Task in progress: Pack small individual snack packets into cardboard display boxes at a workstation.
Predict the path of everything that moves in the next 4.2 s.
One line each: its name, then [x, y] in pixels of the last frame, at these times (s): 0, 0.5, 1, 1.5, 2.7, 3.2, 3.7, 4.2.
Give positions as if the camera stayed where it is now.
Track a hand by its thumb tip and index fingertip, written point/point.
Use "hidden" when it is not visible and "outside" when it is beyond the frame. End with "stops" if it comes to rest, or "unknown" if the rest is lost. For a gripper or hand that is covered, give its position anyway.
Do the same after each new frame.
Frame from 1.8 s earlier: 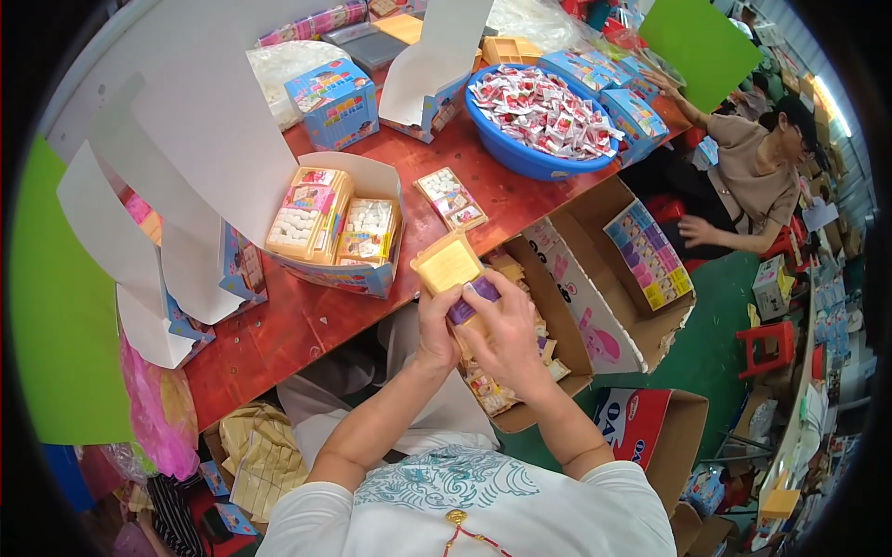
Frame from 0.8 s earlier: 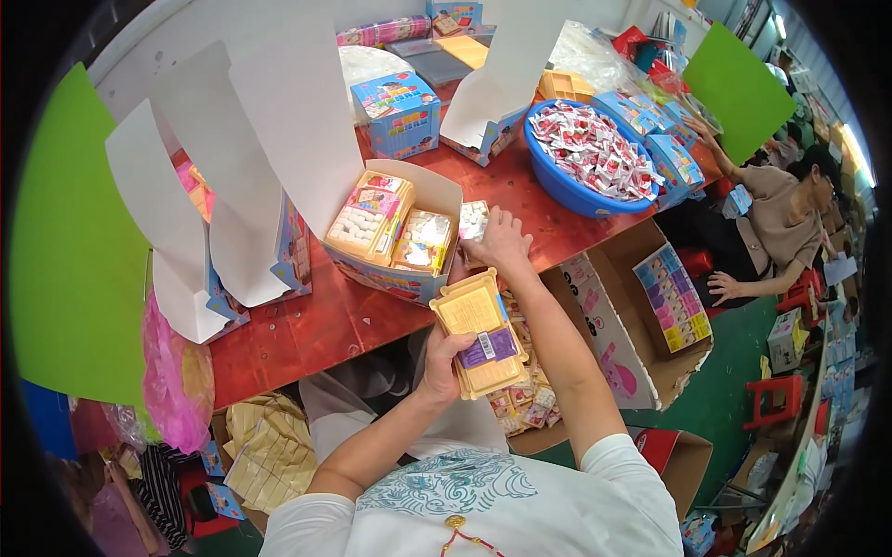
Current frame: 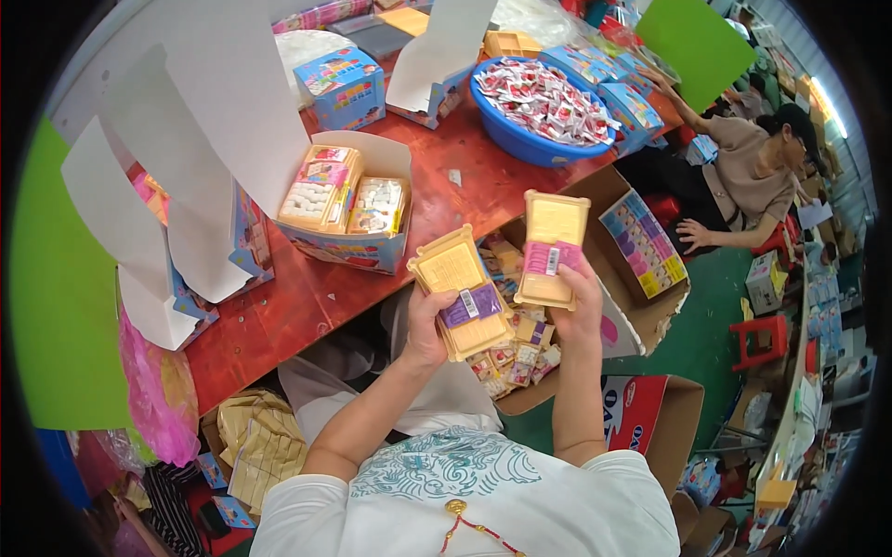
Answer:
stack of yellow snack packets: [461, 292] [458, 289] [491, 213] [470, 171] [453, 349] [453, 333] [472, 386] [454, 377]
snack packet with pink label: [552, 251] [493, 297] [513, 238] [475, 183] hidden hidden hidden hidden
left hand: [452, 294]/[459, 260] [463, 292]/[460, 262] [491, 229]/[462, 177] [477, 195]/[457, 164] [451, 358]/[447, 287] [432, 321]/[447, 321] [423, 341]/[438, 338] [448, 360]/[457, 349]
right hand: [559, 269]/[543, 237] [505, 311]/[510, 274] [508, 251]/[504, 209] [462, 207]/[478, 155] [452, 377]/[465, 326] [450, 348]/[465, 313] [454, 407]/[449, 381] [445, 400]/[452, 349]

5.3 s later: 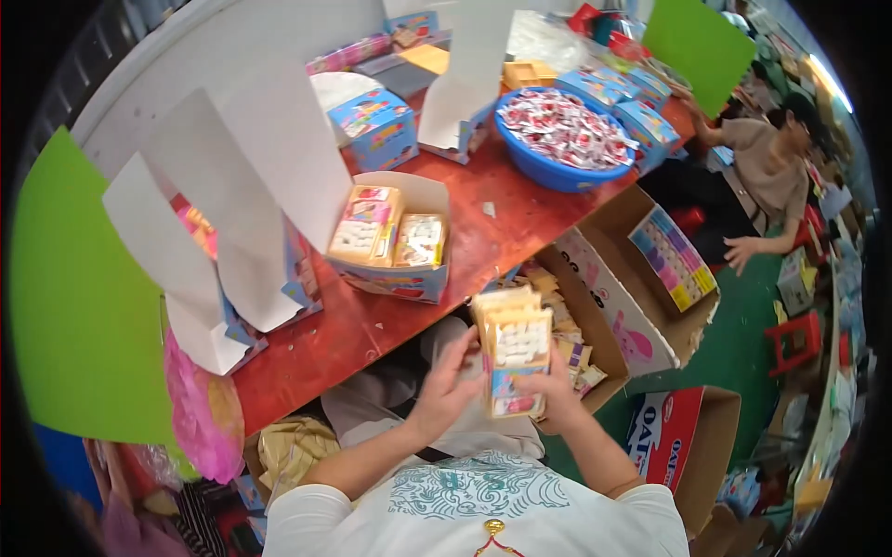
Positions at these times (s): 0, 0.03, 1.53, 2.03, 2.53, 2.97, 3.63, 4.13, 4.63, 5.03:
stack of yellow snack packets: [513, 354] [516, 345] [436, 223] [422, 211] [413, 216] [407, 215] [390, 231] stops
left hand: [481, 373]/[476, 332] [469, 367]/[467, 327] [412, 281]/[419, 278] [415, 284]/[422, 274] [399, 230]/[400, 205] [399, 238]/[387, 203] [393, 220]/[382, 185] [353, 277]/[313, 257] [338, 213]/[303, 191] [336, 216]/[303, 198]
right hand: [520, 383]/[517, 325] [522, 372]/[515, 315] [433, 208]/[433, 212] [415, 201]/[418, 203] [409, 228]/[411, 226] [415, 220]/[424, 223] [431, 202]/[430, 187] [376, 212]/[368, 190] [399, 187]/[406, 171] [385, 195]/[381, 166]

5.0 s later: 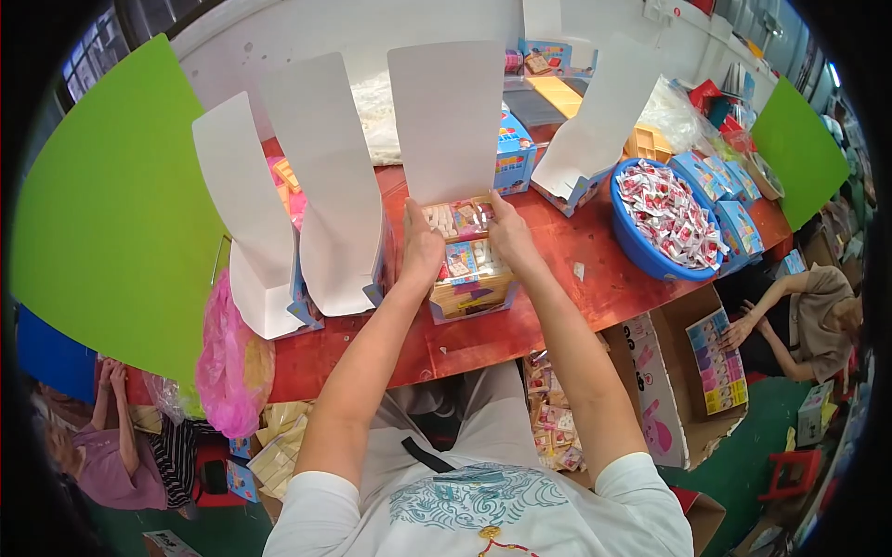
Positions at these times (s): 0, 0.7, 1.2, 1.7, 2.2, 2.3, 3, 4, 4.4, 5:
blue display box with snack packets: [466, 262] [444, 264] [484, 258] [488, 240] [501, 247] [471, 245] [471, 267] [471, 260] [469, 250] [464, 254]
left hand: [433, 228]/[405, 198] [463, 247]/[433, 216] [481, 236]/[461, 217] [464, 213]/[431, 179] [439, 189]/[483, 184] [398, 192]/[413, 193] [436, 303]/[454, 261] [427, 272]/[447, 242] [442, 287]/[452, 246] [448, 244]/[454, 222]
right hand: [487, 223]/[491, 192] [467, 218]/[472, 199] [504, 198]/[497, 194] [503, 194]/[496, 176] [537, 184]/[520, 171] [494, 176]/[476, 175] [509, 240]/[490, 205] [506, 306]/[503, 254] [505, 288]/[497, 249] [501, 254]/[492, 226]

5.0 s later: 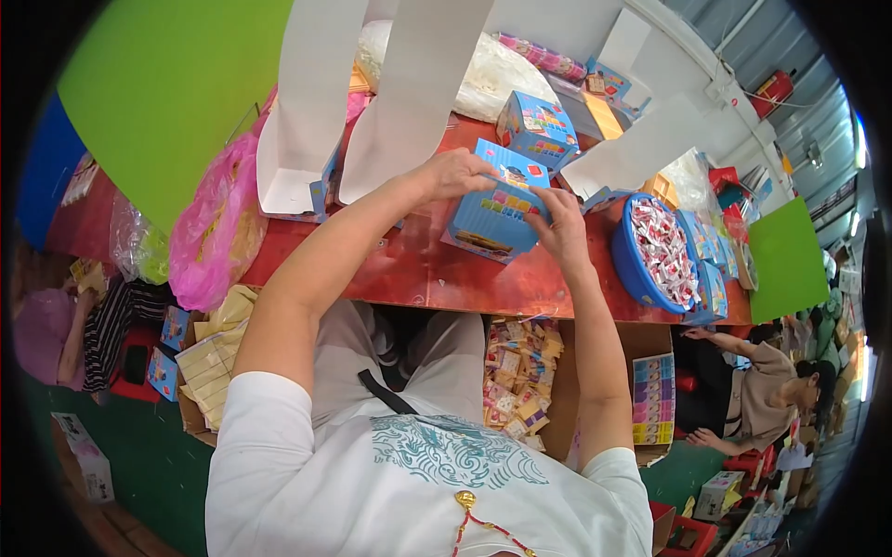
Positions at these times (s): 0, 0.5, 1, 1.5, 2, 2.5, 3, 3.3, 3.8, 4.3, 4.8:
blue display box with snack packets: [498, 203] [502, 203] [500, 205] [499, 203] [500, 202] [500, 201] [498, 196] [499, 196] [492, 193] [491, 188] [489, 185]
left hand: [489, 188]/[498, 173] [506, 159]/[509, 151] [489, 169]/[506, 152] [488, 168]/[503, 154] [484, 166]/[502, 153] [480, 160]/[497, 144] [480, 157]/[498, 131] [478, 159]/[495, 137] [473, 154]/[487, 136] [480, 222]/[488, 209] [496, 243]/[503, 227]
right hand: [530, 216]/[534, 189] [542, 191]/[547, 167] [537, 194]/[544, 168] [532, 188]/[541, 163] [534, 219]/[537, 220] [534, 214]/[534, 210] [530, 210]/[531, 206] [525, 215]/[526, 212] [519, 212]/[521, 210] [518, 212]/[520, 210] [510, 215]/[514, 215]

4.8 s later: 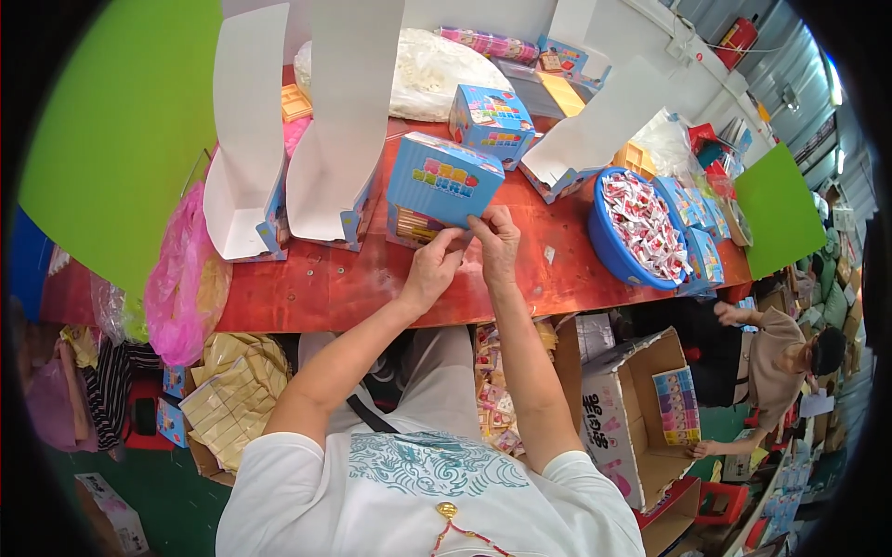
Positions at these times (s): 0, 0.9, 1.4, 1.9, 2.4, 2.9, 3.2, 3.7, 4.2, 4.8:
left hand: [458, 251]/[464, 233] [410, 214]/[403, 178] [400, 217]/[386, 182] [397, 220]/[394, 187] [402, 216]/[396, 188] [420, 210]/[404, 181] [408, 213]/[390, 180] [402, 215]/[390, 183] [409, 233]/[398, 187] [433, 209]/[431, 182]
right hand: [469, 220]/[474, 219] [484, 224]/[493, 211] [439, 187]/[449, 145] [446, 186]/[448, 150] [446, 188]/[444, 154] [477, 200]/[471, 149] [477, 210]/[472, 165] [417, 202]/[429, 166] [447, 221]/[449, 181] [454, 212]/[473, 180]

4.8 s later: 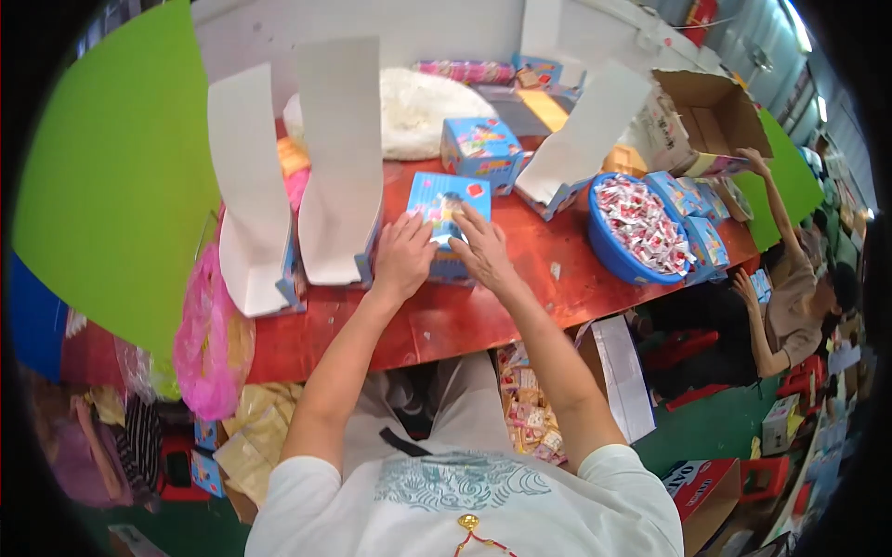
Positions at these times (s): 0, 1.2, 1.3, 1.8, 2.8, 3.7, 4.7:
blue display box with snack packets: [447, 226] [461, 118] [484, 120] [493, 119] stops
closed blue display box: [482, 153] [482, 153] [482, 153] [483, 174] hidden [507, 173] [507, 173]
empty open display box: [555, 181] [555, 181] [560, 176] [562, 164] [523, 137] [444, 229] [444, 229]
left hand: [432, 246]/[426, 221] [437, 90]/[430, 90] [458, 98]/[428, 90] [457, 166]/[441, 158] [449, 189]/[453, 175] [405, 255]/[407, 232] [533, 416]/[532, 413]
right hand: [452, 246]/[465, 212] [524, 121]/[511, 129] [539, 144]/[542, 146] [533, 192]/[535, 196] [535, 197]/[531, 192] [467, 386]/[466, 373] [551, 439]/[567, 428]

